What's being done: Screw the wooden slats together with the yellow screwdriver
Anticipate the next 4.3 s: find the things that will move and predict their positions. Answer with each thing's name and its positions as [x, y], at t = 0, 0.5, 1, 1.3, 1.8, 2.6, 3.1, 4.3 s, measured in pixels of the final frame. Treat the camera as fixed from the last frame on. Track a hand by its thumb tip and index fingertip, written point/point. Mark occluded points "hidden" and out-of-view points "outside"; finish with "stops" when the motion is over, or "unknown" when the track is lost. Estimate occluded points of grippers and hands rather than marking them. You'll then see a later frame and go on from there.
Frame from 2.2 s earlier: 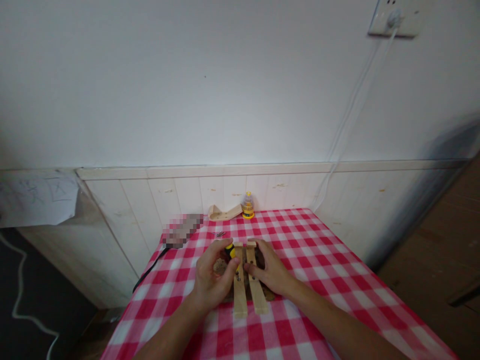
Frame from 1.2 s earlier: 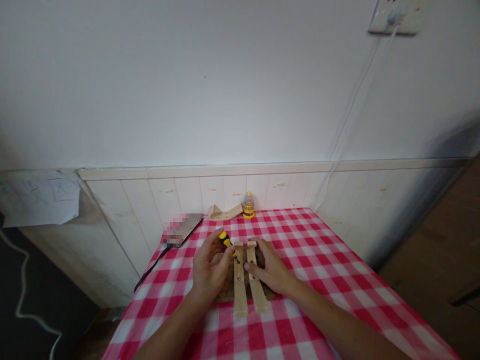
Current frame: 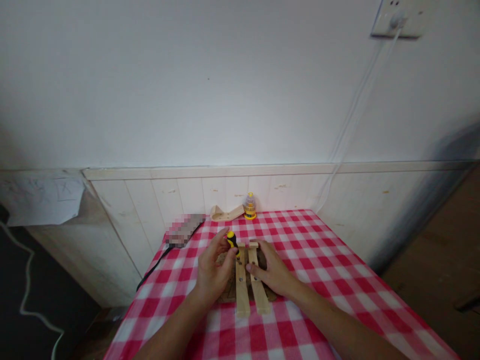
yellow and black screwdriver: [234, 243] [233, 243] [234, 243] [234, 243] [232, 251] [234, 254] [235, 253] [228, 244]
left hand: [232, 247]/[227, 228] [234, 247]/[230, 232] [233, 247]/[231, 231] [233, 248]/[230, 232] [233, 253]/[227, 236] [236, 255]/[233, 241] [235, 256]/[229, 235] [229, 244]/[222, 233]

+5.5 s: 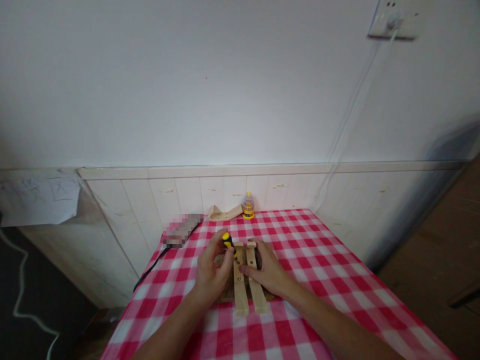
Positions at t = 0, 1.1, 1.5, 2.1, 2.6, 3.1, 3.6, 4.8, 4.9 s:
yellow and black screwdriver: [229, 243] [232, 244] [233, 243] [228, 251] [231, 253] [231, 257] [231, 257] [234, 254] [234, 254]
left hand: [229, 247]/[226, 229] [233, 248]/[231, 233] [232, 248]/[232, 231] [227, 251]/[223, 233] [230, 254]/[229, 238] [236, 257]/[233, 242] [236, 257]/[233, 243] [232, 256]/[229, 241] [231, 256]/[229, 241]
right hand: [242, 266]/[245, 244] [242, 263]/[246, 243] [244, 256]/[247, 242] stops

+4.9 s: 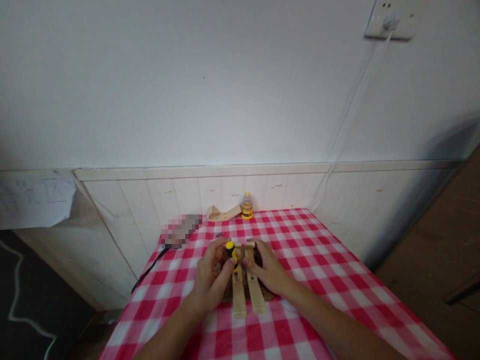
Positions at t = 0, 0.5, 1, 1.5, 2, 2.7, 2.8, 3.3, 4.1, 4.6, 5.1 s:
yellow and black screwdriver: [233, 254] [220, 243] [226, 243] [229, 244] [229, 243] [228, 243] [228, 243] [230, 243] [230, 250] stops
left hand: [230, 256]/[227, 241] [222, 244]/[214, 233] [228, 245]/[221, 233] [231, 246]/[226, 237] [229, 245]/[231, 239] [231, 247]/[224, 232] [231, 247]/[225, 231] [229, 247]/[221, 225] [230, 253]/[222, 236] [234, 254]/[226, 238] [231, 254]/[228, 238]

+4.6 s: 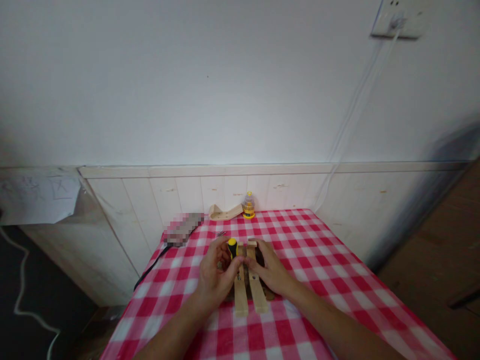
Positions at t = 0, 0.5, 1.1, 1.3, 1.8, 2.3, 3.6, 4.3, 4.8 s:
yellow and black screwdriver: [234, 251] [234, 251] [233, 250] [234, 250] [226, 242] [228, 242] [232, 244] [231, 251] [234, 252]
left hand: [236, 253]/[228, 238] [233, 254]/[230, 237] [232, 252]/[233, 235] [232, 252]/[233, 235] [227, 244]/[221, 231] [231, 245]/[224, 231] [231, 245]/[229, 232] [234, 252]/[228, 241] [238, 254]/[227, 242]

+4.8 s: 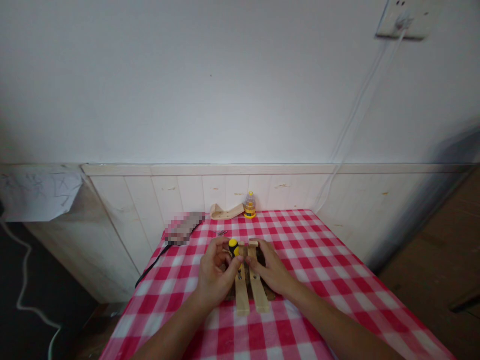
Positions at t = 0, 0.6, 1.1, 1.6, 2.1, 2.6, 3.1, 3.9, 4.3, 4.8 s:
yellow and black screwdriver: [235, 251] [236, 253] [237, 253] [235, 252] [230, 244] [233, 241] [233, 241] [235, 247] stops
left hand: [240, 253]/[228, 241] [245, 255]/[231, 248] [244, 255]/[240, 254] [240, 252]/[239, 251] [238, 245]/[229, 239] [239, 244]/[228, 241] [240, 243]/[233, 242] unknown

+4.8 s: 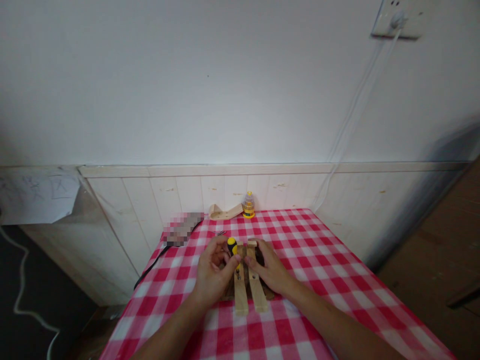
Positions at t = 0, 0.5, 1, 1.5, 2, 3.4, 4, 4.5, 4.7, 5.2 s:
yellow and black screwdriver: [234, 250] [236, 252] [234, 250] [226, 243] [228, 243] [228, 241] [233, 248] stops
left hand: [241, 252]/[228, 241] [243, 254]/[238, 255] [239, 254]/[243, 250] [232, 242]/[228, 238] [236, 244]/[228, 242] [233, 242]/[230, 236] [236, 252]/[230, 235] [236, 251]/[230, 239] [233, 251]/[230, 238] [230, 251]/[232, 236]

